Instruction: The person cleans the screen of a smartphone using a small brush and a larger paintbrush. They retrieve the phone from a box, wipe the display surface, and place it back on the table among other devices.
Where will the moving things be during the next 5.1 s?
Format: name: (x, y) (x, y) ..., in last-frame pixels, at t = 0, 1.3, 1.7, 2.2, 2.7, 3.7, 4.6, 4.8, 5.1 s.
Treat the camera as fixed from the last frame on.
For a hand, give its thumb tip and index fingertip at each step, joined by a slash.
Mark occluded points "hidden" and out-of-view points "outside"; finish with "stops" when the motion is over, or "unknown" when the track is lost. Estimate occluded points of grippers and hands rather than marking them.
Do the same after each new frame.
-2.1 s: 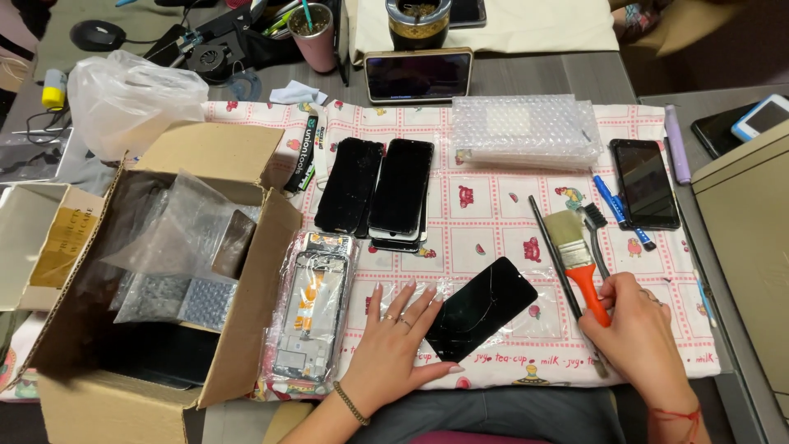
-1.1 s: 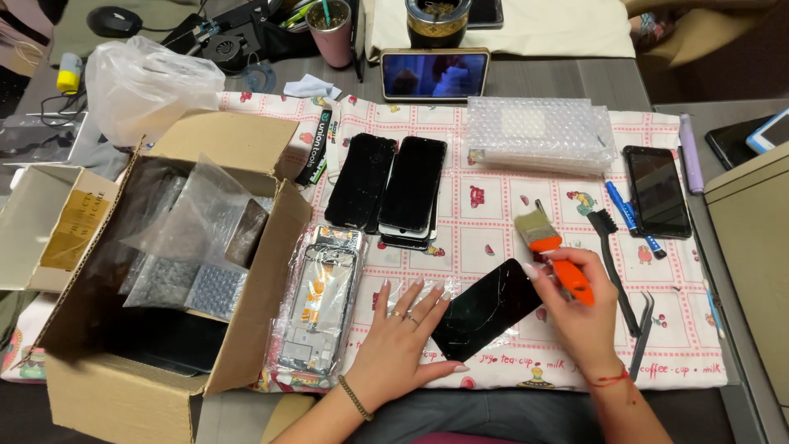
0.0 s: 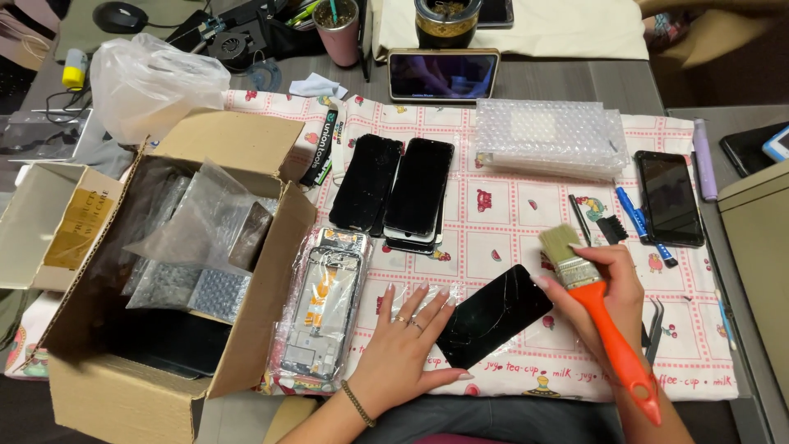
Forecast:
orange-handled paintbrush: (594, 302) (519, 373) (518, 368) (546, 318) (537, 336) (534, 381) (543, 344) (506, 363) (539, 313)
right hand: (546, 278)/(575, 253) (478, 358)/(480, 339) (479, 351)/(483, 335) (505, 308)/(510, 286) (510, 314)/(517, 293) (505, 350)/(510, 328) (507, 324)/(510, 303) (480, 335)/(483, 314) (507, 294)/(513, 276)

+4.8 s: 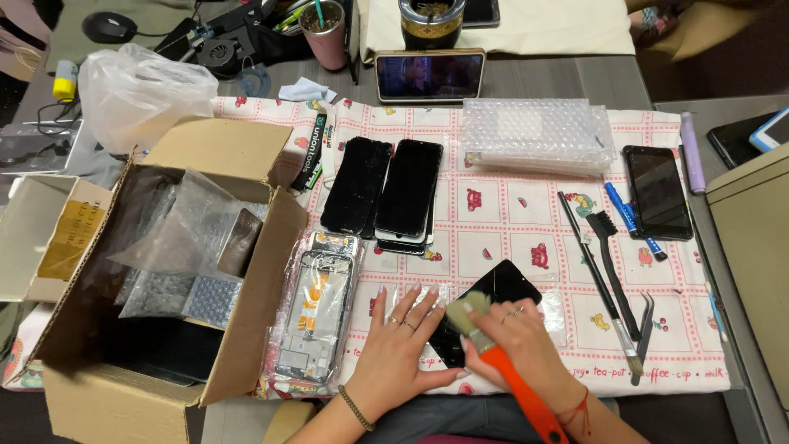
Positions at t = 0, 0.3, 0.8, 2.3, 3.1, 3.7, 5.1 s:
orange-handled paintbrush: (499, 361) (531, 310) (470, 372) (523, 335) (534, 338) (548, 333) (504, 364)
right hand: (473, 334)/(475, 313) (499, 293)/(505, 275) (444, 341)/(456, 326) (494, 318)/(499, 292) (501, 324)/(504, 297) (512, 318)/(514, 291) (467, 341)/(459, 321)

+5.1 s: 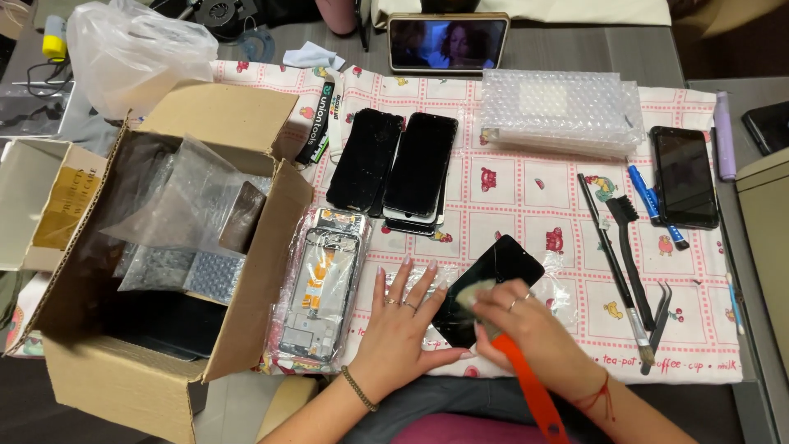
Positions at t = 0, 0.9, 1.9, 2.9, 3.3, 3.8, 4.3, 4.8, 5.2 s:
orange-handled paintbrush: (512, 352) (485, 339) (518, 329) (549, 285) (573, 322) (519, 385) (574, 314) (535, 317) (498, 355)
left hand: (465, 355)/(445, 291) (464, 339)/(436, 293) (472, 340)/(433, 293) (471, 339)/(432, 296) (471, 339)/(431, 298) (470, 341)/(432, 295) stops
right hand: (475, 326)/(467, 306) (456, 316)/(452, 297) (483, 310)/(475, 287) (516, 270)/(510, 249) (536, 303)/(529, 281) (488, 359)/(473, 346) (548, 301)/(541, 281) (487, 311)/(470, 295) (460, 339)/(450, 326)

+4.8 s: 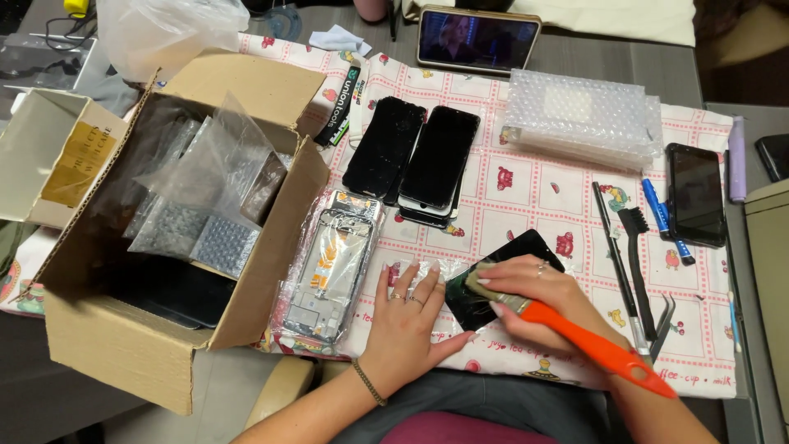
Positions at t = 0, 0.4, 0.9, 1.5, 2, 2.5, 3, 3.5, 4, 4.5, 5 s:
orange-handled paintbrush: (545, 314) (504, 349) (551, 322) (543, 361) (505, 347) (536, 321) (555, 288) (562, 335) (516, 380) (598, 342) (604, 259)
right hand: (497, 305)/(481, 288) (466, 331)/(458, 317) (497, 323)/(483, 315) (506, 356)/(496, 351) (477, 317)/(469, 304) (502, 303)/(493, 286) (530, 268)/(529, 253) (531, 312)/(524, 297) (486, 350)/(480, 338) (550, 333)/(535, 314) (563, 229)/(558, 223)

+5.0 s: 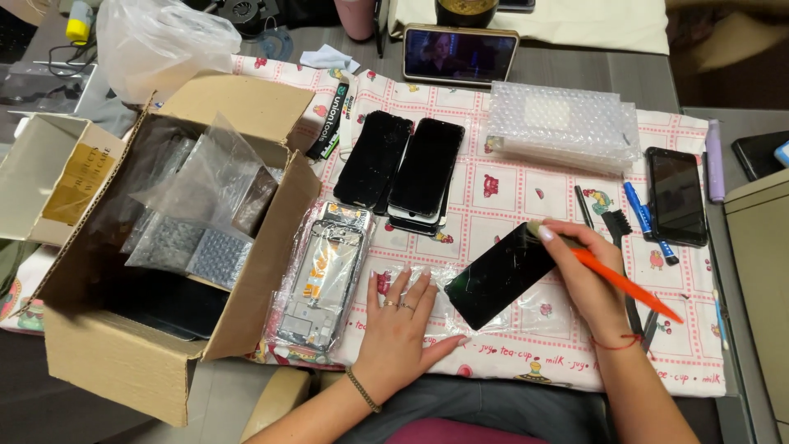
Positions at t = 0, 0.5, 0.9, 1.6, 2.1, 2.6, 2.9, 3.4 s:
orange-handled paintbrush: (588, 260) (556, 287) (485, 343) (567, 314) (571, 355) (525, 308) (485, 368) (523, 339)
cracked black phone screen: (502, 276) (493, 287) stops
right hand: (547, 233)/(543, 227) (521, 265)/(519, 250) (451, 319)/(446, 305) (533, 298)/(528, 280) (537, 334)/(536, 318) (491, 290)/(490, 269) (446, 346)/(441, 335) (492, 317)/(484, 296)

